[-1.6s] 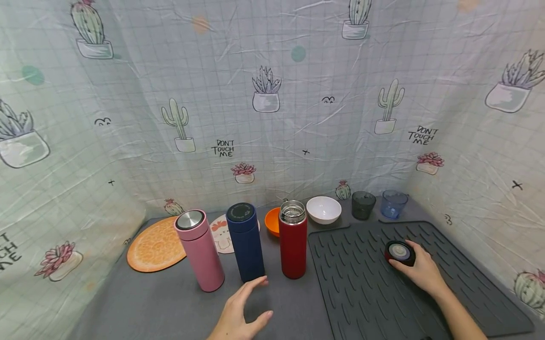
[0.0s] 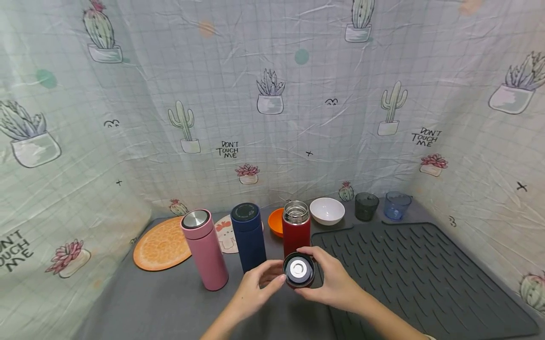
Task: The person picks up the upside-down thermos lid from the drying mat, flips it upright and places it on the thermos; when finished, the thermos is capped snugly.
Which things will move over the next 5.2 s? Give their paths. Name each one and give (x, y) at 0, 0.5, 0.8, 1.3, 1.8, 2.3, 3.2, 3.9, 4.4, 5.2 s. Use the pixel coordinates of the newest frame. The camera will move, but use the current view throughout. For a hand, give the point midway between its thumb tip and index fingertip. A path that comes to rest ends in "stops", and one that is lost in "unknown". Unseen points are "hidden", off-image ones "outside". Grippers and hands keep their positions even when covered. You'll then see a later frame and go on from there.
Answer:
red thermos lid with steel top: (299, 270) (281, 281) (276, 277) (284, 275) (288, 275) (299, 248) (298, 204) stops
left hand: (284, 269) (281, 277) (277, 270) (283, 279) (288, 281) (283, 253) (294, 232) stops
right hand: (294, 271) (276, 284) (278, 277) (282, 270) (283, 271) (293, 245) (293, 202) (292, 205) (289, 205) (295, 202)

